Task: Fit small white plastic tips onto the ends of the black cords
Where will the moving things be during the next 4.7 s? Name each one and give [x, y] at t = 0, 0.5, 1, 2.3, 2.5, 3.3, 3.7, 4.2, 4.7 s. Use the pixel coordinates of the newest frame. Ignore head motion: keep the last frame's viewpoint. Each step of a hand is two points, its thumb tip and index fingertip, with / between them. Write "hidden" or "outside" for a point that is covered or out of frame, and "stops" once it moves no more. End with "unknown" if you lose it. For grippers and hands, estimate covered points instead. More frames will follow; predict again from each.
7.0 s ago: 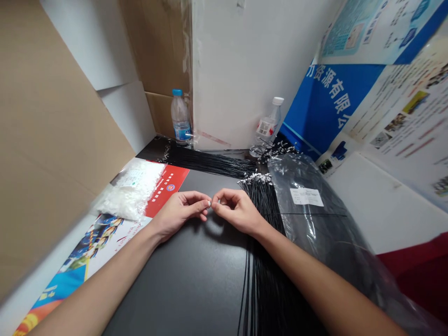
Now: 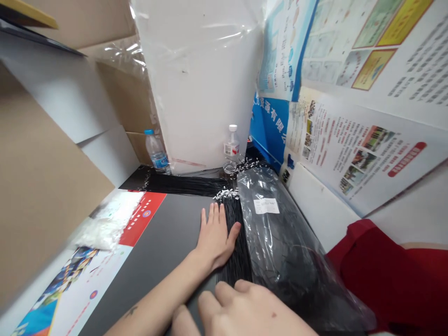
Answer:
thin black cord: hidden hidden hidden [175, 177] [145, 146] [225, 247] [222, 253] [215, 264] [212, 271]
small white plastic tip: hidden hidden hidden hidden hidden [137, 228] [159, 238] [162, 247] [166, 249]
left hand: [237, 222]/[221, 206] [162, 226]/[168, 218] [106, 235]/[120, 228] [105, 233]/[119, 227] [108, 232]/[120, 226] [132, 229]/[138, 229] [158, 237]/[162, 233] [162, 245]/[167, 241] [166, 251]/[169, 246]

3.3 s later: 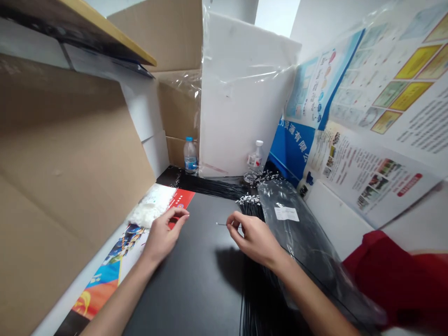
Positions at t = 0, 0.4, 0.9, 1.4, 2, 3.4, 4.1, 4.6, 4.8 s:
thin black cord: [260, 239] [257, 244] [252, 251] [251, 255] [253, 252] [259, 255] [253, 254] stops
small white plastic tip: [188, 215] [206, 225] [209, 232] [212, 235] [212, 233] [212, 236] stops
left hand: [186, 215]/[187, 216] [209, 223]/[206, 222] [212, 229]/[210, 229] [213, 235]/[213, 233] [213, 233]/[213, 230] [214, 237]/[214, 232] [212, 238]/[213, 238] stops
right hand: [230, 226]/[227, 228] [223, 229]/[217, 230] [214, 234]/[212, 240] [217, 237]/[214, 240] [220, 236]/[217, 238] [221, 240]/[213, 240] stops

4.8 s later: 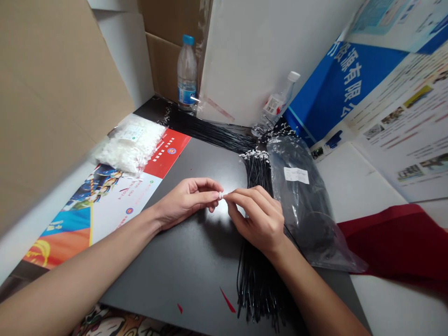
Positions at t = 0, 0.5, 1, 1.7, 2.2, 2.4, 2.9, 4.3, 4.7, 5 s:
thin black cord: [281, 221] [280, 222] [281, 221] [286, 217] [269, 226] [268, 225] [268, 224] [258, 218] [264, 215] [262, 213]
small white plastic tip: [221, 195] [220, 196] [220, 196] [222, 195] [223, 196] [223, 197] [224, 200] [221, 195] [218, 191] [234, 158]
left hand: [223, 195]/[223, 195] [223, 196]/[223, 196] [223, 196]/[223, 196] [226, 196]/[223, 196] [224, 197]/[224, 196] [226, 199]/[225, 198] [228, 200]/[226, 200] [223, 193]/[221, 195] [222, 188]/[215, 186] [236, 160]/[236, 158]
right hand: [230, 199]/[224, 199] [230, 199]/[224, 198] [232, 199]/[223, 199] [229, 202]/[223, 201] [230, 196]/[224, 193] [233, 190]/[227, 209] [224, 199]/[225, 210] [248, 212]/[249, 229] [267, 221]/[267, 232] [286, 270]/[298, 288]

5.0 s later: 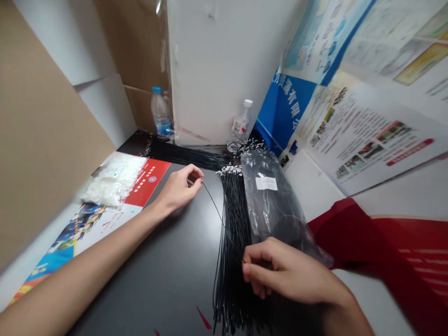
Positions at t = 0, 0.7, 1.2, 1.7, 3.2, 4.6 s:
thin black cord: [223, 226] [240, 208] hidden hidden hidden hidden
left hand: [203, 182]/[203, 180] [233, 176]/[236, 172] [239, 169]/[238, 172] [246, 174]/[245, 173] [246, 172]/[241, 174] [246, 170]/[246, 167]
right hand: [240, 273]/[253, 288] [248, 225]/[252, 238] [246, 227]/[250, 240] [246, 227]/[250, 239] [241, 233]/[246, 242] [241, 233]/[246, 242]

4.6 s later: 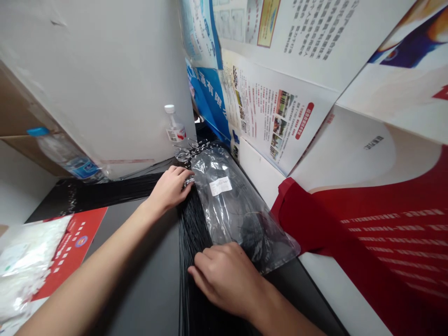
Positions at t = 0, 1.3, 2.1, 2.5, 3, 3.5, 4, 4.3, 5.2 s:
thin black cord: hidden hidden hidden hidden hidden hidden [111, 185] [33, 172] [155, 251]
left hand: [190, 181]/[192, 177] outside/[172, 303] [121, 321]/[136, 309] [27, 311]/[55, 284] [3, 295]/[13, 297] [12, 281]/[26, 280] [1, 293]/[19, 278] [11, 288]/[23, 279] [24, 280]/[43, 273]
right hand: [192, 267]/[202, 273] [195, 245]/[209, 252] [181, 259]/[191, 271] [164, 272]/[181, 287] [108, 229]/[112, 225] [68, 204]/[74, 200] [48, 195]/[54, 198] outside [116, 241]/[122, 248]

